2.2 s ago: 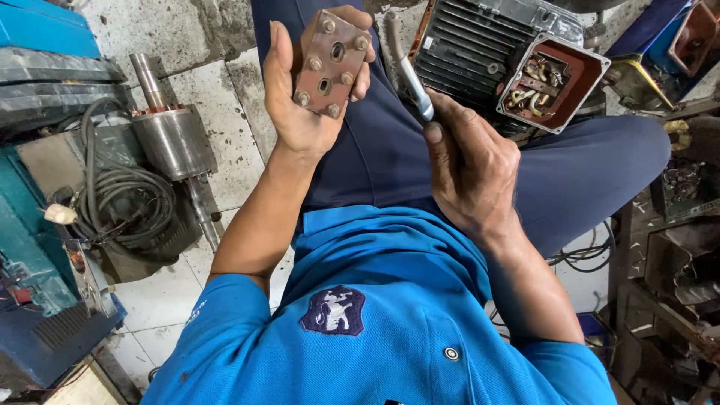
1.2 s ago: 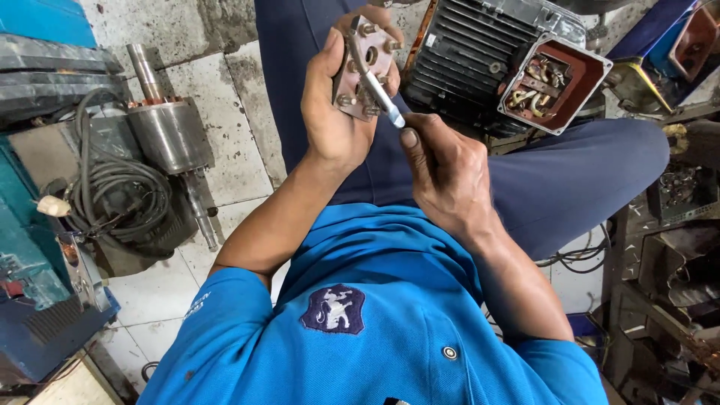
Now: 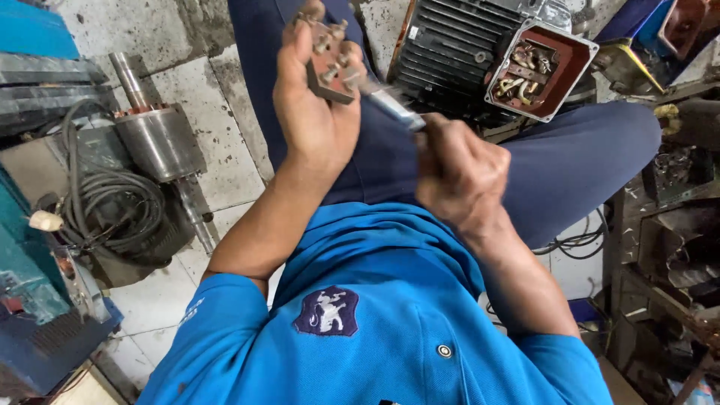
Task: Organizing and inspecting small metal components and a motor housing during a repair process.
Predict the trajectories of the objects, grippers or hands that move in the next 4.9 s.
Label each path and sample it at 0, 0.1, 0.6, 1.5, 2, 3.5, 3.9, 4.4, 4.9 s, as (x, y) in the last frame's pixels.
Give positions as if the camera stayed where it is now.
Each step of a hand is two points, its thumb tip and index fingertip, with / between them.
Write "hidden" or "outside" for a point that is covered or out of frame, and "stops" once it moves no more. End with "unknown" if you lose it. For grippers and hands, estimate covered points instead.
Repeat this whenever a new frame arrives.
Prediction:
brown terminal block with metal studs: (328, 62) (321, 52) (316, 54) (317, 43) (365, 59) (393, 63) (381, 65) (326, 49) (339, 52)
small brush with blue handle: (399, 110) (388, 102) (411, 100) (384, 101) (435, 54) (485, 62) (456, 66) (405, 153) (435, 117)
left hand: (300, 30)/(319, 8) (292, 29)/outside (277, 35)/outside (286, 13)/outside (337, 50)/outside (352, 65)/outside (354, 52)/outside (272, 19)/(314, 7) (291, 14)/outside
right hand: (425, 131)/(420, 113) (419, 130)/(414, 114) (432, 125)/(429, 127) (415, 133)/(424, 143) (392, 117)/(393, 85) (395, 121)/(421, 88) (385, 134)/(406, 98) (431, 176)/(446, 192) (452, 148)/(449, 139)

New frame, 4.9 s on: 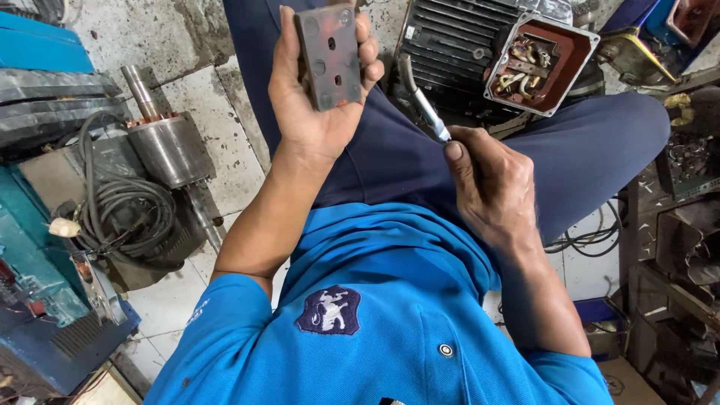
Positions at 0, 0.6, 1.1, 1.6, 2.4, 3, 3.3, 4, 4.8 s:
brown terminal block with metal studs: (332, 56) (329, 55) (278, 46) (255, 70) (239, 61) (226, 54) (230, 55) (365, 66) (465, 121)
small brush with blue handle: (431, 115) (374, 106) (305, 85) (287, 58) (300, 117) (273, 92) (313, 101) (426, 140) (552, 169)
left hand: (283, 23)/outside (281, 31)/(342, 2) (234, 34)/(265, 6) (192, 41)/(221, 21) unknown
right hand: (449, 145)/(447, 135) (425, 152)/(396, 111) (366, 130)/(327, 87) (358, 122)/(312, 81) (357, 148)/(314, 115) (340, 140)/(290, 91) (376, 148)/(327, 102) (438, 181)/(437, 141) (533, 199)/(560, 170)

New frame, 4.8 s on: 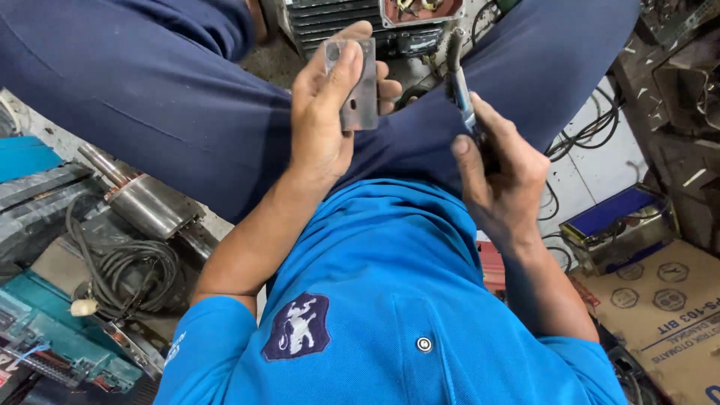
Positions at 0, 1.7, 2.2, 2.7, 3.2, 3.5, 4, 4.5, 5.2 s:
brown terminal block with metal studs: (352, 84) (400, 45) (435, 52) (288, 55) (277, 53) (371, 59) (405, 73) (408, 81) (459, 63)
left hand: (351, 57)/(359, 24) (405, 44)/outside (429, 64)/outside (263, 63)/(251, 9) (291, 73)/(261, 9) (360, 68)/(374, 26) (391, 91)/(404, 36) (398, 100)/(408, 73) (348, 13)/outside

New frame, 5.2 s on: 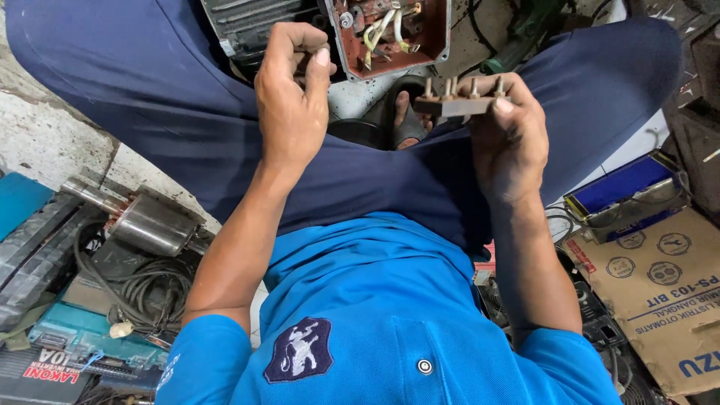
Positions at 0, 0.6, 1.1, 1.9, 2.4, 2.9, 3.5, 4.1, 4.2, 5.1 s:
brown terminal block with metal studs: (459, 101) (493, 50) (477, 41) (481, 30) (477, 28) (479, 27) (474, 30) (451, 24) (446, 26) (399, 56)
finned motor housing with open terminal box: (304, 25) (296, 30) (294, 28) (305, 31) (314, 29) (317, 30) (315, 27) (290, 14) (286, 8) outside
left hand: (325, 56)/(322, 41) (338, 62)/(318, 33) (340, 65)/(318, 35) (342, 65)/(323, 52) (349, 66)/(332, 55) (349, 69)/(334, 60) (350, 70)/(332, 57) (339, 57)/(316, 50) (335, 53)/(314, 49) (351, 18)/(320, 12)
right hand: (501, 109)/(471, 89) (532, 77)/(514, 67) (511, 69)/(495, 49) (511, 56)/(491, 28) (506, 50)/(493, 31) (510, 49)/(495, 30) (506, 52)/(492, 39) (483, 54)/(473, 47) (478, 57)/(468, 50) (400, 83)/(414, 73)

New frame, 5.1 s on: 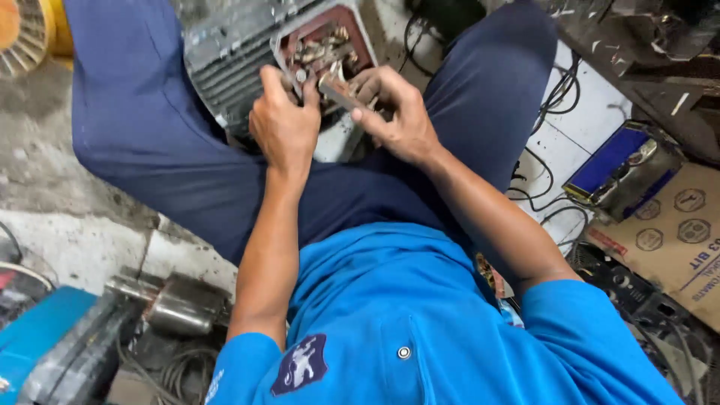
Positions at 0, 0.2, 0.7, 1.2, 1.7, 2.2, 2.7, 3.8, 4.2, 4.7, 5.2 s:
brown terminal block with metal studs: (343, 96) (343, 93) (340, 97) (364, 79) (376, 70) (370, 76) (366, 79) stops
left hand: (309, 85)/(286, 86) (304, 84)/(285, 88) (300, 92)/(283, 93) (307, 94)/(274, 95) (314, 94)/(270, 64) (311, 97)/(273, 60) (311, 102)/(274, 60) (309, 102)/(273, 54) (310, 96)/(271, 53) (306, 96)/(269, 54) (305, 100)/(269, 55)
right hand: (349, 113)/(359, 105) (351, 110)/(359, 101) (351, 113)/(359, 106) (375, 96)/(377, 90) (391, 78)/(389, 58) (380, 98)/(370, 58) (376, 103)/(369, 77) (377, 104)/(372, 81) (376, 98)/(370, 78) (384, 94)/(371, 75) (378, 98)/(367, 78)

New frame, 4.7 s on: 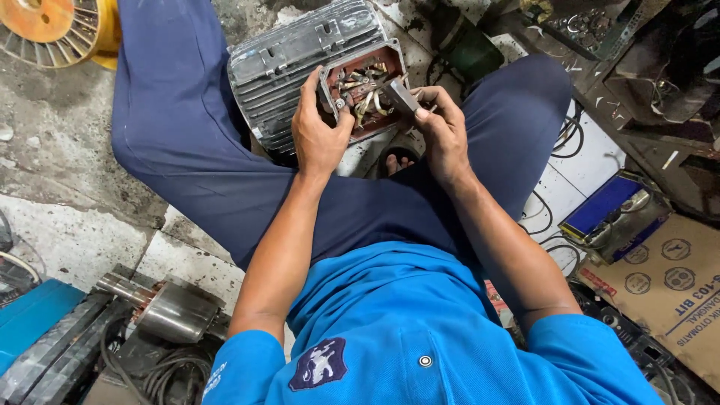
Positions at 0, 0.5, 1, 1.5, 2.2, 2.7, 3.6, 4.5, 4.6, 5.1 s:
brown terminal block with metal studs: (404, 99) (400, 100) (398, 102) (420, 90) (370, 71) (390, 131) (383, 135) (401, 86) (396, 86) (384, 90)
right hand: (421, 116)/(409, 98) (416, 119)/(405, 100) (413, 120)/(404, 102) (434, 105)/(430, 62) (365, 92)/(367, 64) (385, 150)/(384, 105) (383, 158)/(378, 110) (387, 100)/(413, 59) (384, 104)/(411, 61) (372, 109)/(394, 62)

